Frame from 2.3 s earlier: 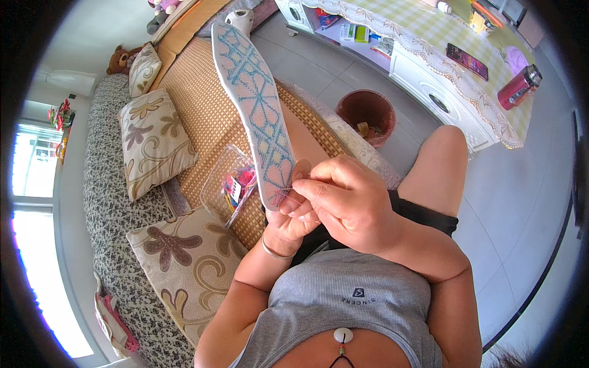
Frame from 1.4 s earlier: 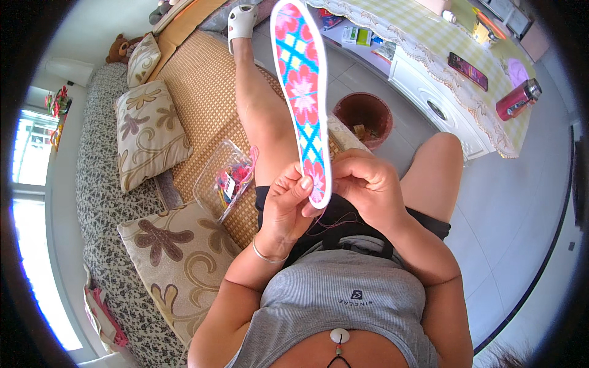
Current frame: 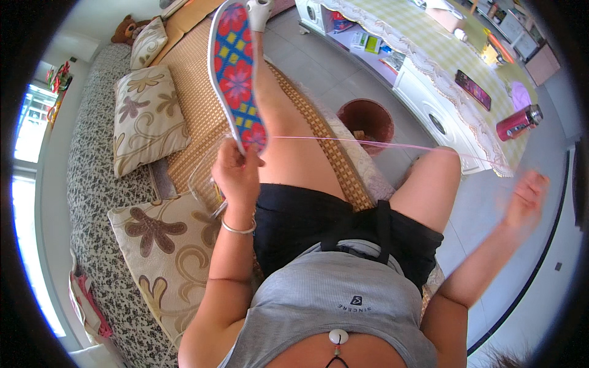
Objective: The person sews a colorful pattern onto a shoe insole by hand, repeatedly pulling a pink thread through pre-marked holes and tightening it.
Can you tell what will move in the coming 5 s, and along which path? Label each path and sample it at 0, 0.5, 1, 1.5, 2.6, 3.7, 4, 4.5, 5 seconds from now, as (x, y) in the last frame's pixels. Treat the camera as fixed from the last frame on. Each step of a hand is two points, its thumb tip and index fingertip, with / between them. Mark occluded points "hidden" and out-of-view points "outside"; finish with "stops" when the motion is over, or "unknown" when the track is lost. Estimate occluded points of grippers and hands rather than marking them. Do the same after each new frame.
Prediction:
colorful embroidered shoe insole: (237, 83) (294, 81) (311, 90) (317, 91) (346, 133) (271, 103) (270, 103) (273, 103) (281, 103)
sewing needle with pink thread: (515, 171) (410, 171) (342, 172) (344, 174) hidden (311, 185) (310, 184) (312, 186) (316, 185)
left hand: (253, 147)/(249, 148) (311, 162)/(305, 154) (326, 176)/(321, 168) (329, 180)/(324, 170) (338, 194)/(342, 179) (288, 163)/(301, 176) (292, 165)/(302, 177) (295, 166)/(304, 178) (299, 164)/(307, 177)
right hand: (542, 195)/(543, 185) (424, 168)/(426, 160) (355, 185)/(359, 174) (359, 189)/(359, 177) (359, 159)/(351, 158) (328, 193)/(327, 184) (328, 194)/(325, 184) (328, 194)/(328, 184) (332, 192)/(331, 184)

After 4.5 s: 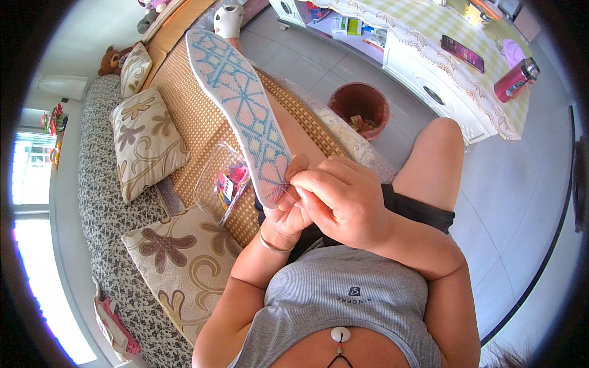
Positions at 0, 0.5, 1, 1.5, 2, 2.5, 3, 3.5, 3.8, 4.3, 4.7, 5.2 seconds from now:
colorful embroidered shoe insole: (244, 109) (251, 107) (315, 95) (320, 97) (316, 97) (274, 106) (264, 111) (311, 96) (309, 98) (232, 89) (241, 85) (292, 83)
sewing needle with pink thread: (288, 185) (291, 184) hidden hidden hidden (306, 185) (308, 187) (328, 179) (340, 174) (464, 150) (530, 157) (321, 166)
left hand: (277, 166)/(288, 177) (281, 164)/(291, 175) (311, 176)/(313, 168) (317, 182)/(316, 170) (315, 181)/(320, 170) (291, 173)/(313, 160) (292, 170)/(312, 163) (311, 182)/(312, 165) (315, 186)/(308, 165) (256, 149)/(251, 146) (263, 150)/(259, 145) (308, 171)/(302, 157)
right hand: (308, 190)/(302, 181) (311, 188)/(305, 181) (334, 174)/(328, 171) (341, 169)/(334, 165) (338, 177)/(333, 168) (314, 194)/(324, 188) (319, 188)/(324, 186) (344, 165)/(342, 156) (351, 172)/(350, 167) (515, 167)/(510, 149) (541, 152)/(543, 139) (338, 175)/(338, 168)

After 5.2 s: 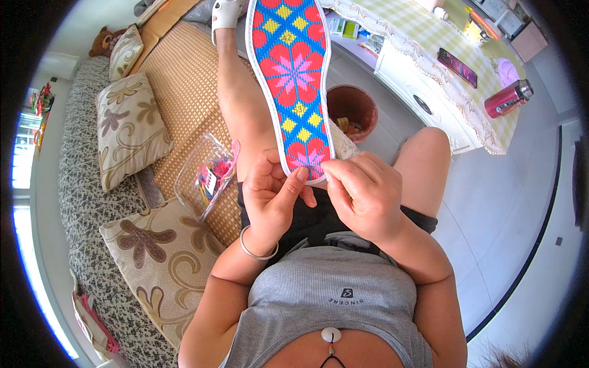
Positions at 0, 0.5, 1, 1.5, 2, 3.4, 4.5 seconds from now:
colorful embroidered shoe insole: (294, 79) (308, 85) (291, 87) (364, 147) (167, 106) (306, 84) (321, 94)
sewing needle with pink thread: (317, 166) (314, 172) (329, 169) (444, 162) (493, 159) (325, 171) hidden
left hand: (302, 170)/(296, 155) (304, 176)/(297, 167) (295, 171)/(289, 163) (306, 190)/(308, 177) (194, 152)/(199, 135) (291, 166)/(292, 155) (308, 183)/(306, 168)
right hand: (332, 176)/(334, 169) (321, 185)/(324, 171) (338, 168)/(344, 156) (370, 129)/(365, 124) (506, 154)/(509, 145) (318, 167)/(314, 166) (330, 165)/(318, 156)

